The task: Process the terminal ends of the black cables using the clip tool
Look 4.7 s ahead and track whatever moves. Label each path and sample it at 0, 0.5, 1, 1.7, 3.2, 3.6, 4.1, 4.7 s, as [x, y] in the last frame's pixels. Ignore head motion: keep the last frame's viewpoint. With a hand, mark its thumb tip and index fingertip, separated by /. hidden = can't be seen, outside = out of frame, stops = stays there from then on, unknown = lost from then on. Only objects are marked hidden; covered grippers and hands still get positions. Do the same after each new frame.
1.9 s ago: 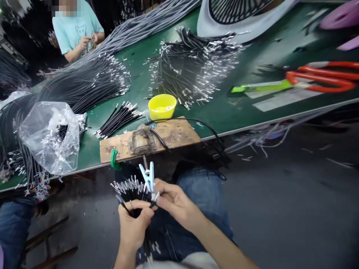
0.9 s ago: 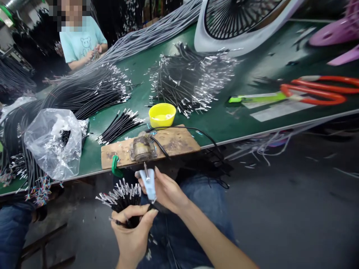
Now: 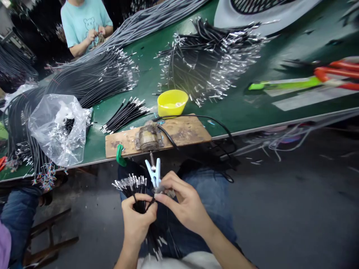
left hand: [154, 204]/[156, 203] [156, 202]/[157, 206] [152, 197]/[160, 213] [156, 200]/[158, 203] [156, 204]/[165, 209] [155, 197]/[157, 203] [151, 196]/[159, 213] [155, 199]/[156, 201]
right hand: [152, 191]/[155, 197] [154, 187]/[157, 198] [163, 185]/[155, 192] [160, 189]/[155, 195] [148, 199]/[146, 202] [156, 190]/[151, 197] [154, 190]/[156, 194] [160, 182]/[159, 190]

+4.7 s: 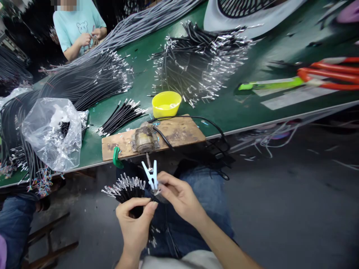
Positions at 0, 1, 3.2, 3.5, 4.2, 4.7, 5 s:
bundle of short black cables: [136, 210] [137, 210] [152, 218] [149, 220] [145, 224] [148, 220] [148, 219]
left hand: [153, 201]/[154, 203] [156, 205]/[157, 207] [161, 228]/[157, 196] [155, 209]/[159, 216] [145, 201]/[149, 202] [152, 201]/[155, 206] [149, 195]/[149, 205]
right hand: [158, 183]/[157, 192] [160, 194]/[158, 204] [165, 226]/[152, 218] [152, 208]/[153, 200] [151, 197]/[153, 203] [155, 191]/[151, 198] [156, 191]/[151, 191]

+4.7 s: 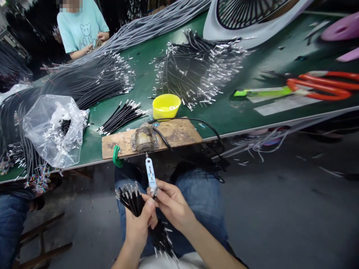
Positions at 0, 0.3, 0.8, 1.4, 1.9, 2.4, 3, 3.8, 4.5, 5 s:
bundle of short black cables: [146, 217] [146, 216] [146, 217] [142, 215] [134, 211] [133, 214] [138, 215] [140, 214] [132, 207] [135, 215]
left hand: [150, 198]/[152, 205] [148, 193]/[147, 203] [148, 196]/[153, 206] [149, 196]/[153, 204] [151, 199]/[151, 203] [148, 198]/[150, 205] [148, 200]/[149, 213] [144, 192]/[148, 201] [146, 197]/[144, 197] [139, 193]/[137, 202]
right hand: [154, 188]/[149, 195] [154, 188]/[150, 189] [159, 193]/[151, 196] [155, 191]/[153, 198] [151, 160]/[147, 174] [151, 192]/[157, 183] [151, 192]/[152, 184] [151, 188]/[150, 194] [148, 156]/[141, 170] [149, 188]/[151, 195]

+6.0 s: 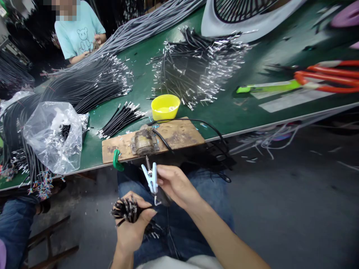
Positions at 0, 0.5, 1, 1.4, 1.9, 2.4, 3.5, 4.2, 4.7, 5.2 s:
bundle of short black cables: [135, 217] [140, 214] [142, 214] [132, 226] [132, 216] [140, 220] [150, 223] [152, 225] [142, 215] [144, 219]
single short black cable: hidden hidden hidden [140, 205] [140, 189] hidden hidden hidden hidden hidden
left hand: [152, 205]/[148, 208] [151, 198]/[149, 200] [142, 191]/[140, 188] [129, 206]/[130, 203] [130, 199]/[132, 196] [138, 203]/[141, 204] [152, 203]/[152, 201] [158, 208]/[154, 213] [157, 205]/[155, 207] unknown
right hand: [154, 171]/[151, 182] [154, 161]/[140, 173] [150, 221]/[138, 210] [148, 208]/[141, 199] [146, 201]/[145, 209] [147, 244]/[131, 217] [156, 192]/[156, 206] [155, 193]/[157, 204] [157, 196]/[156, 200] [149, 163]/[142, 177]

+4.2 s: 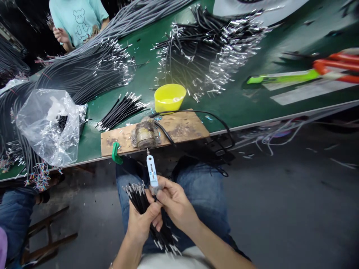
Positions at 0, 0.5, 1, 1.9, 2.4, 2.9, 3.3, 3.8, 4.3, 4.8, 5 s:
bundle of short black cables: [150, 217] [140, 208] [142, 212] [145, 219] [148, 220] [148, 217] [152, 216] [141, 207] [138, 203] [138, 209] [140, 212]
right hand: [155, 187]/[156, 197] [157, 190]/[155, 194] [150, 156]/[142, 171] [148, 192]/[150, 198] [156, 183]/[158, 196] [157, 185]/[153, 193] [157, 184]/[158, 193] [158, 189]/[155, 193] [152, 154]/[140, 164] [164, 165]/[155, 168] [159, 183]/[161, 187]

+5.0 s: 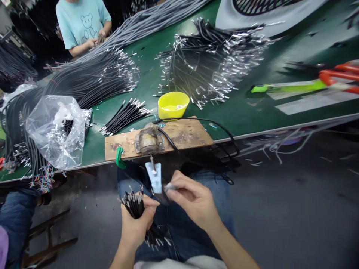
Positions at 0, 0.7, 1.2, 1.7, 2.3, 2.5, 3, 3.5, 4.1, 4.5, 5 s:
bundle of short black cables: [143, 218] [151, 222] [153, 222] [147, 221] [147, 222] [148, 221] [142, 213] [141, 210] [146, 225] stops
left hand: [154, 202]/[158, 207] [153, 200]/[155, 208] [159, 205]/[155, 213] [151, 200]/[152, 208] [152, 200]/[155, 208] [151, 199]/[155, 208] [160, 206]/[155, 206] [153, 198]/[150, 199] [156, 204]/[157, 208] [150, 202]/[149, 207] [152, 202]/[152, 212]
right hand: [163, 190]/[165, 194] [156, 189]/[150, 196] [156, 188]/[154, 197] [158, 191]/[157, 196] [159, 192]/[160, 202] [158, 194]/[156, 197] [162, 191]/[158, 195] [158, 161]/[143, 171] [158, 192]/[158, 194] [158, 194]/[154, 206] [155, 196]/[153, 199]

